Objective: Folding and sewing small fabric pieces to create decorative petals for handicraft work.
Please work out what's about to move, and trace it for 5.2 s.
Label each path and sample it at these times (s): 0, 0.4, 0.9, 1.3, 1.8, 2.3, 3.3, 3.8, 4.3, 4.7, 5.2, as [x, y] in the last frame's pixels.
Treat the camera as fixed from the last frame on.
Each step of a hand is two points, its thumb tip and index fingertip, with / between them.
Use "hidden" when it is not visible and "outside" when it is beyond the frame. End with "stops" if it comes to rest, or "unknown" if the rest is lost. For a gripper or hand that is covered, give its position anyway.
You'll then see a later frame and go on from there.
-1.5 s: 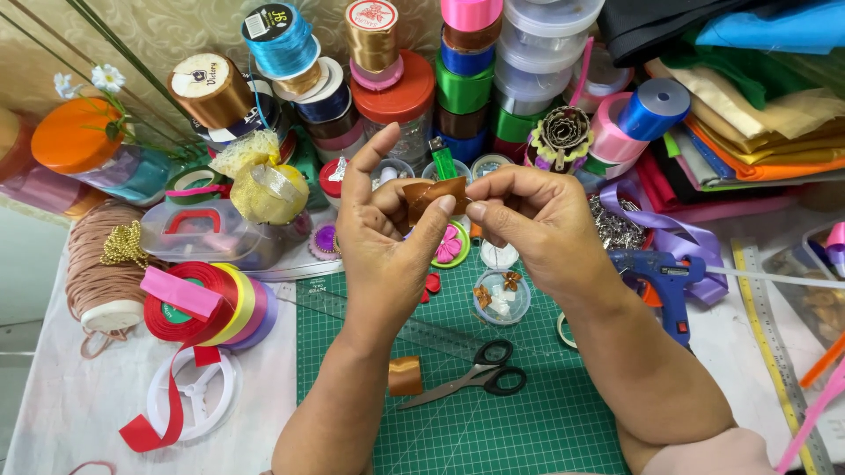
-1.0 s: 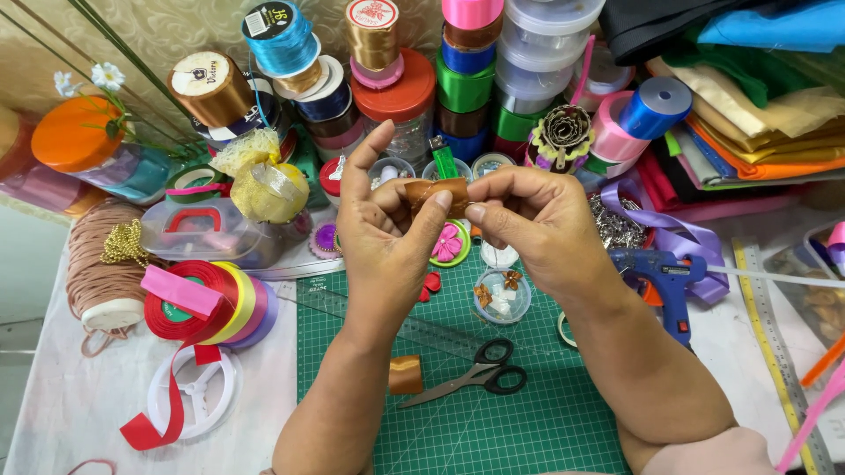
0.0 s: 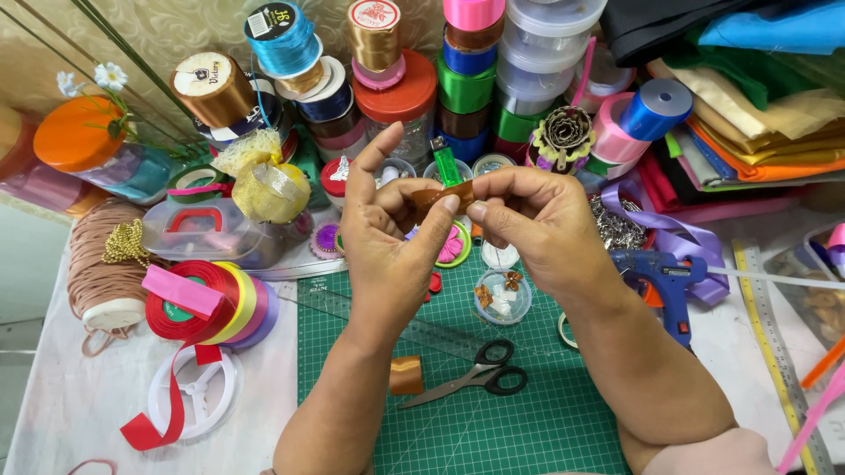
copper-brown satin ribbon piece: [441, 199] [443, 197] [446, 200] [451, 198] [455, 199] [452, 201] [456, 205] stops
right hand: [469, 209]/[460, 196] [470, 211]/[459, 199] [472, 209]/[466, 202] [472, 205]/[462, 197] [473, 206]/[465, 198] [471, 213]/[457, 195] [477, 213]/[474, 207] [477, 210]/[475, 203] [478, 208]/[471, 197] [479, 211]/[472, 204] [479, 211]/[475, 205]

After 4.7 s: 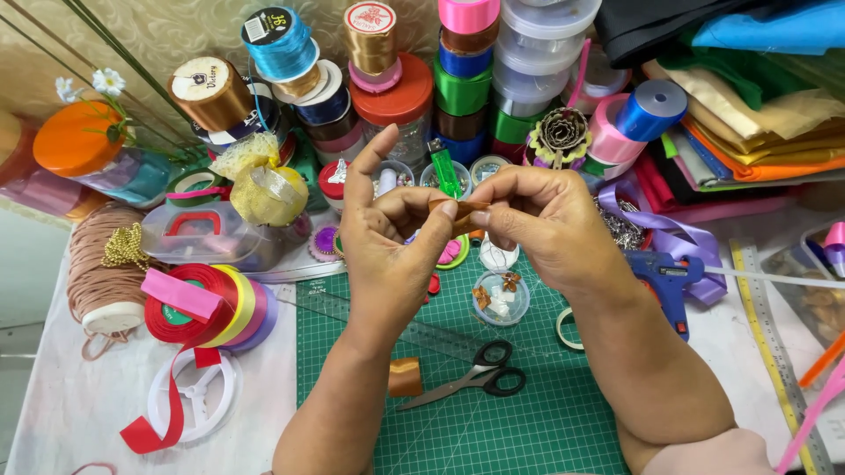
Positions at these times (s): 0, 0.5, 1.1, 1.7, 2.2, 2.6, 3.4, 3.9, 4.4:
copper-brown satin ribbon piece: [458, 208] [459, 209] [455, 207] [455, 209] [453, 211] [459, 221] [474, 211] [460, 245] [372, 219]
sewing needle with white thread: [474, 211] [474, 213] [471, 212] [473, 213] [478, 215] [462, 202] [495, 186] [643, 175] hidden
left hand: [453, 204]/[394, 132] [454, 205]/[400, 132] [445, 203]/[394, 133] [445, 202]/[394, 131] [449, 204]/[396, 132] [459, 210]/[408, 133] [483, 232]/[435, 142] [449, 261]/[444, 166] [354, 233]/[339, 148]
right hand: [475, 213]/[469, 206] [475, 213]/[472, 207] [471, 214]/[473, 203] [472, 217]/[465, 204] [476, 219]/[472, 204] [472, 224]/[465, 199] [495, 186]/[496, 193] [722, 87]/[718, 105] unknown

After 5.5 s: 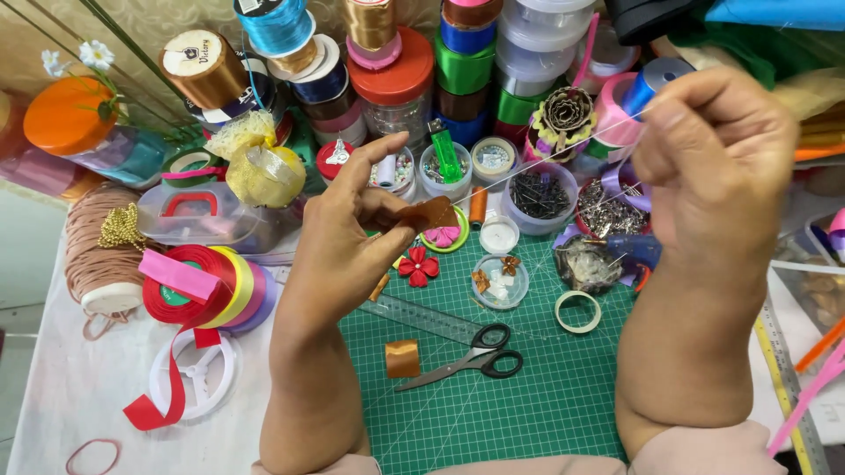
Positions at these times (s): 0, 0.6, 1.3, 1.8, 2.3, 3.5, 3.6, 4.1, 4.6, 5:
copper-brown satin ribbon piece: [426, 215] [429, 226] [466, 208] [477, 173] [442, 179] [460, 208] [461, 210] [466, 209] [457, 203] [455, 197]
sewing needle with white thread: [634, 117] [695, 94] [481, 202] [487, 184] [477, 182] [486, 190] [483, 194] [493, 178] stops
left hand: [405, 233]/[406, 139] [414, 235]/[422, 149] [459, 212]/[461, 213] [447, 179]/[436, 172] [446, 180]/[439, 146] [461, 204]/[447, 140] [460, 207]/[446, 141] [459, 208]/[466, 165] [458, 204]/[468, 155] [453, 197]/[459, 159]
right hand: [658, 103]/[656, 111] [720, 89]/[715, 87] [472, 205]/[466, 203] [483, 185]/[481, 182] [468, 198]/[476, 175] [489, 184]/[489, 188] [486, 185]/[486, 189] [502, 161]/[502, 172] [510, 163]/[513, 172] [507, 165]/[511, 170]

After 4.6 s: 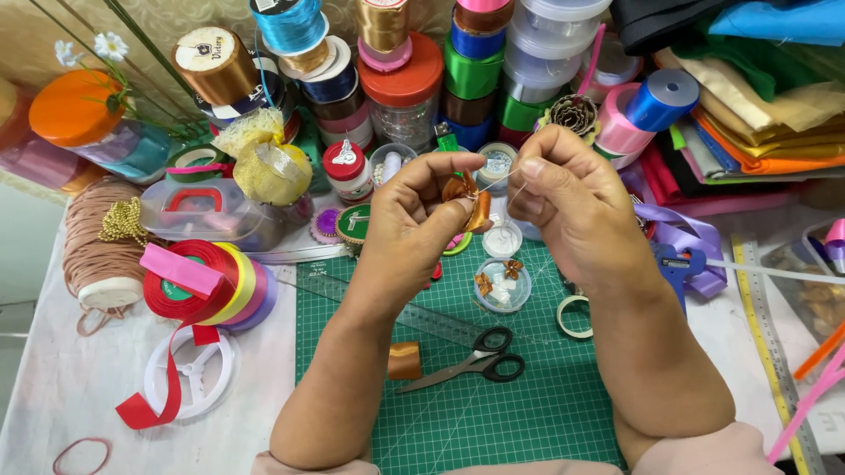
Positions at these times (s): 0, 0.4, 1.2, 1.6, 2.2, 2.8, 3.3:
copper-brown satin ribbon piece: [469, 202] [467, 196] [468, 204] [477, 207] [474, 214] [483, 218] [485, 213]
sewing needle with white thread: [512, 173] [511, 176] [507, 175] [507, 172] [522, 168] [546, 154] [550, 147]
left hand: [470, 202]/[481, 155] [465, 195]/[472, 158] [468, 206]/[501, 187] [470, 209]/[501, 177] [455, 181]/[495, 186] [468, 189]/[502, 202] [470, 211]/[502, 195]
right hand: [523, 162]/[526, 172] [520, 165]/[523, 170] [514, 161]/[517, 170] [513, 158]/[516, 168] [535, 139]/[542, 150] [573, 119]/[581, 133] [580, 113]/[584, 126]

